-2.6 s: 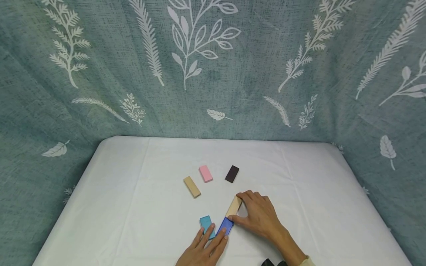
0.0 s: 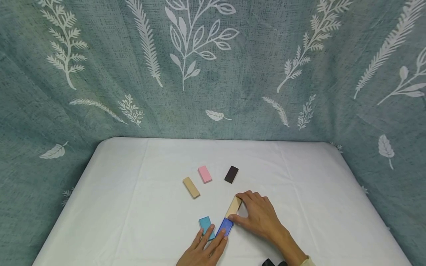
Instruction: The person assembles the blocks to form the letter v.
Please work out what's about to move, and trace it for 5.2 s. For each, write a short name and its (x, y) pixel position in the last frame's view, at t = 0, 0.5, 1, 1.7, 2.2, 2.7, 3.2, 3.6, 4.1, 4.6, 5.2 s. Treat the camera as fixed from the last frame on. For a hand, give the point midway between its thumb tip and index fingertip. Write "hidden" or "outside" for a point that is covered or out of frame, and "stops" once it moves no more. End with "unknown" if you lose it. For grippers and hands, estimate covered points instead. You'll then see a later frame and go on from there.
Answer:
right hand: (237, 203) (239, 193) (242, 185) (242, 177) (240, 174) (239, 173) (237, 172) stops

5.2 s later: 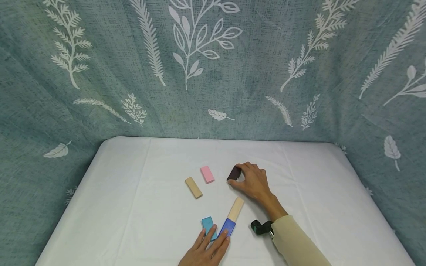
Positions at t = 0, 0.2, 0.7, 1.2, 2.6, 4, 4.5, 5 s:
dark brown block: (234, 174) (234, 174) (235, 174) (237, 176) (243, 184) (246, 190) stops
right hand: (237, 172) (237, 172) (237, 172) (239, 174) (245, 182) (248, 188) stops

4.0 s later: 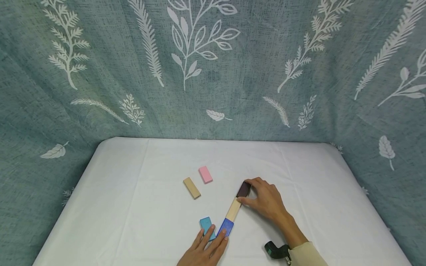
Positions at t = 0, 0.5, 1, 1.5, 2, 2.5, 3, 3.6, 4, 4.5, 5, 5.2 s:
right hand: (246, 188) (245, 188) (245, 188) (245, 188) (245, 188) (245, 188) (245, 188) (245, 188) (245, 188) (245, 194) (240, 204) (240, 205)

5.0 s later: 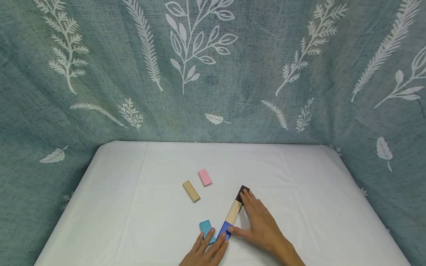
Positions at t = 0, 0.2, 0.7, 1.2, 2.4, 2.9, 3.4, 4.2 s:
left hand: (233, 253) (232, 253) (233, 254) (232, 254) (225, 243) (221, 234) (218, 229) (207, 216)

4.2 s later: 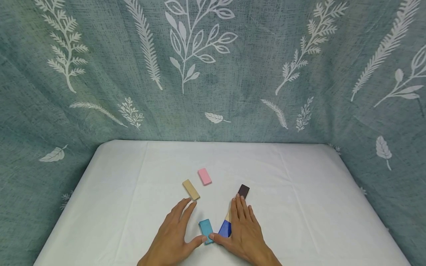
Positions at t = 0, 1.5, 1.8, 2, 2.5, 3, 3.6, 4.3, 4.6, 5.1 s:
left hand: (207, 215) (192, 195) (192, 193) (192, 192) (193, 189) (194, 184) (194, 186) (195, 187) stops

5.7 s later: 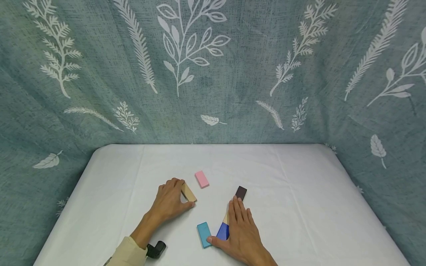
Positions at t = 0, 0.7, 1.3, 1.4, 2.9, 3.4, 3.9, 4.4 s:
plain wooden block: (188, 193) (188, 194) (189, 197) (189, 197) (194, 206) (194, 208) (195, 210) (195, 212)
left hand: (195, 191) (195, 192) (195, 195) (195, 195) (200, 203) (201, 205) (202, 207) (203, 210)

